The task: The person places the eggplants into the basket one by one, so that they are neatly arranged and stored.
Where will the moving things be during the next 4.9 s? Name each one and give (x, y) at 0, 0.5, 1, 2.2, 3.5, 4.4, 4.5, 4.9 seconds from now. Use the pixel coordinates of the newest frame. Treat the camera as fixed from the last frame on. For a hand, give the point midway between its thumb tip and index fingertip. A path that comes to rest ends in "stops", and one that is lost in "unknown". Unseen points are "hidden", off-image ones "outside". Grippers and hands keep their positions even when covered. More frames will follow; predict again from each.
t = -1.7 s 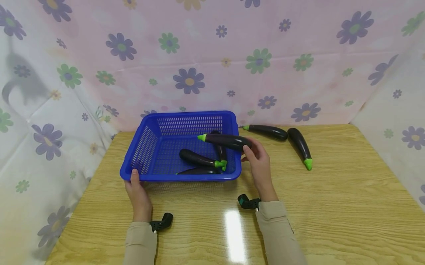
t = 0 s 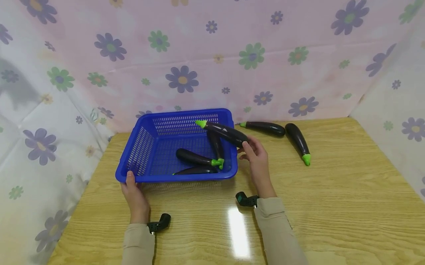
dark purple eggplant with green stem: (224, 132) (219, 140) (218, 141) (217, 142) (207, 146) stops
right hand: (249, 139) (242, 139) (240, 139) (239, 140) (248, 141) (302, 142) (306, 142) (310, 145)

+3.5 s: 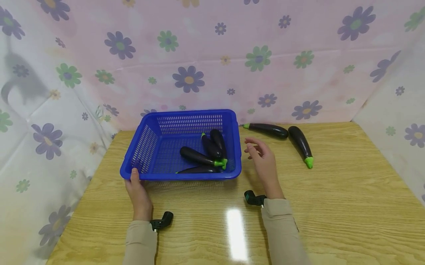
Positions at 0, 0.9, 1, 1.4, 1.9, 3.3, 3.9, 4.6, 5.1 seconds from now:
dark purple eggplant with green stem: (301, 145) (299, 140) (299, 141) (301, 143) (299, 142) (290, 140) (276, 141) (268, 142) (266, 142)
dark purple eggplant with green stem: (268, 130) (268, 130) (268, 130) (268, 130) (268, 130) (260, 135) (255, 139) (249, 144) (248, 144)
right hand: (252, 142) (306, 144) (309, 145) (313, 148) (308, 151) (306, 150) (294, 148) (288, 147) (286, 147)

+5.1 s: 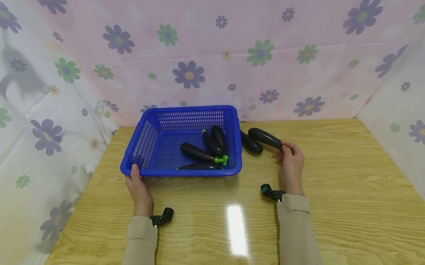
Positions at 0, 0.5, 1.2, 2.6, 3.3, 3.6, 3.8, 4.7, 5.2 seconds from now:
dark purple eggplant with green stem: (268, 139) (269, 139) (276, 140) (266, 135) stops
right hand: (288, 144) (289, 144) (301, 137) (293, 133) (297, 132) (297, 132) (297, 133) (297, 135) (296, 136)

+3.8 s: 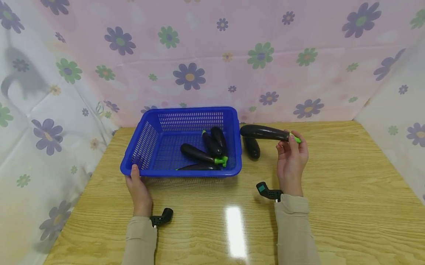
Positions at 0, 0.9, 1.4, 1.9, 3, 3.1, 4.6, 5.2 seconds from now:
dark purple eggplant with green stem: (268, 132) (267, 135) (267, 135) (267, 135) (266, 136) (265, 136) (255, 133) (239, 132)
right hand: (297, 134) (296, 137) (296, 137) (294, 138) (291, 139) (291, 139) (282, 134) (265, 134)

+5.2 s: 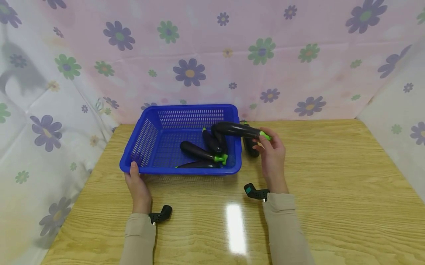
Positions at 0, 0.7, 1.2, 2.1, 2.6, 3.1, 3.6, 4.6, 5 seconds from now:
dark purple eggplant with green stem: (239, 130) (232, 129) (228, 128) (238, 119) (243, 118) (248, 117) (252, 118) (267, 130) (267, 130)
right hand: (265, 132) (255, 134) (253, 134) (255, 136) (254, 137) (253, 137) (252, 138) (256, 138) (271, 138)

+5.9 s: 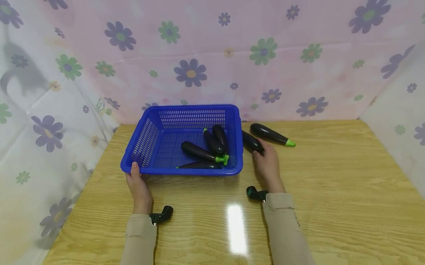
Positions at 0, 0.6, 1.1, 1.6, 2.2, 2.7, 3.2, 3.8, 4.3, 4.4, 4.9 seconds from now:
dark purple eggplant with green stem: (251, 142) (256, 135) (267, 125) (254, 121) (225, 127) (214, 134) (211, 143) (196, 144) stops
right hand: (260, 144) (273, 136) (285, 132) (277, 129) (248, 131) (235, 136) (231, 139) (233, 141) (236, 139) (239, 138) (253, 136)

